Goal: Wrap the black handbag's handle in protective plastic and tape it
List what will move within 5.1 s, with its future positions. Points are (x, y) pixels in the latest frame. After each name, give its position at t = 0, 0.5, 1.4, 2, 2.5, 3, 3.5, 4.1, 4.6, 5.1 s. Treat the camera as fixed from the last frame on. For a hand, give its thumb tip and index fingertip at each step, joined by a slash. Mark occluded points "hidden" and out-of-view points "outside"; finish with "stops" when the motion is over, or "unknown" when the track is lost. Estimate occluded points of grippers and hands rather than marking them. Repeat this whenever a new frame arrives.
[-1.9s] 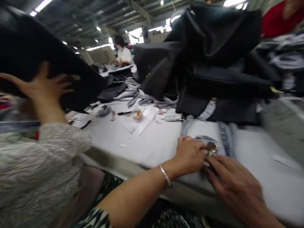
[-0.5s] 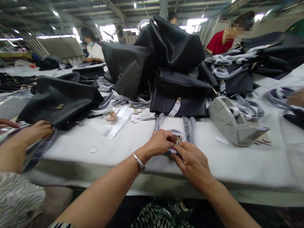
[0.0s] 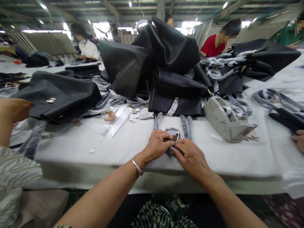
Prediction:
black handbag with plastic-wrapped handles: (177, 96) (177, 97) (176, 96) (177, 96) (178, 97) (180, 96) (186, 94) (180, 95) (176, 92) (179, 91)
small white wrapping strip: (171, 148) (174, 146) (174, 151) (174, 150) (172, 148) (173, 144) (183, 127) (180, 126) (177, 128) (177, 123)
left hand: (173, 142)/(172, 144) (175, 148)/(173, 149) (169, 153)/(173, 155) (171, 152)/(171, 153) (172, 153)/(171, 146) (174, 147)/(170, 143) (190, 128)/(182, 130) (183, 126)/(180, 129) (182, 129)/(179, 131) (179, 124)/(180, 127)
right hand: (174, 149)/(173, 148) (177, 149)/(177, 145) (179, 152)/(174, 149) (177, 152)/(175, 149) (176, 152)/(175, 148) (182, 147)/(181, 141) (192, 127)/(187, 130) (183, 123)/(183, 130) (187, 131)/(185, 135) (252, 122)/(246, 121)

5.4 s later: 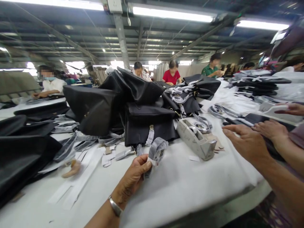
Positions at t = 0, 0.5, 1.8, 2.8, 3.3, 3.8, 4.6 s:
black handbag with plastic-wrapped handles: (150, 126) (153, 124) (151, 125) (148, 126) (144, 128) stops
small white wrapping strip: (152, 162) (157, 167) (159, 168) (159, 162) (158, 163) stops
left hand: (154, 163)/(158, 161) (159, 169)/(160, 169) (160, 168)/(160, 169) (162, 164)/(160, 166) (162, 166)/(160, 168) stops
right hand: (224, 132)/(223, 131) (216, 129)/(214, 135) (208, 133)/(211, 135) (204, 170)/(203, 176) (159, 168)/(166, 176) (162, 167)/(169, 177) (161, 170)/(167, 175)

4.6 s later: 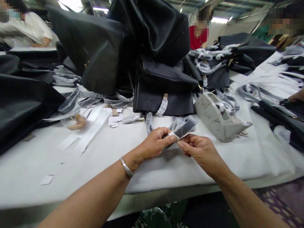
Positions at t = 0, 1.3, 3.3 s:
black handbag with plastic-wrapped handles: (164, 91) (172, 92) (166, 90)
small white wrapping strip: (174, 136) (173, 140) (177, 148)
left hand: (178, 137)/(173, 140) (177, 140)/(176, 141) (181, 154)/(181, 148)
right hand: (177, 142)/(180, 148) (177, 142)/(179, 144) (187, 151)/(188, 151)

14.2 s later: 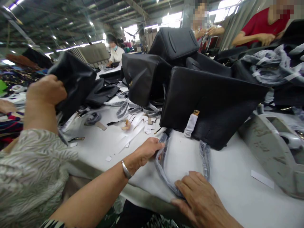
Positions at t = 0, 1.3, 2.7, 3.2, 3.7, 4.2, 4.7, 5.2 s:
black handbag with plastic-wrapped handles: (207, 108) (207, 111) (207, 111) (205, 114) (203, 113) (204, 112) stops
left hand: (167, 145)/(161, 148) (192, 184)/(187, 172) (168, 159)/(162, 151) (178, 222)/(174, 217) (180, 216)/(178, 196) (172, 161)/(166, 148) (158, 151)/(157, 142) (224, 186)/(209, 167)
right hand: (176, 199)/(178, 192) (205, 151)/(204, 154) (222, 187)/(226, 181) (211, 195)/(216, 199) (183, 183)/(182, 177) (195, 191)/(189, 182) (226, 193)/(210, 184) (222, 162)/(202, 155)

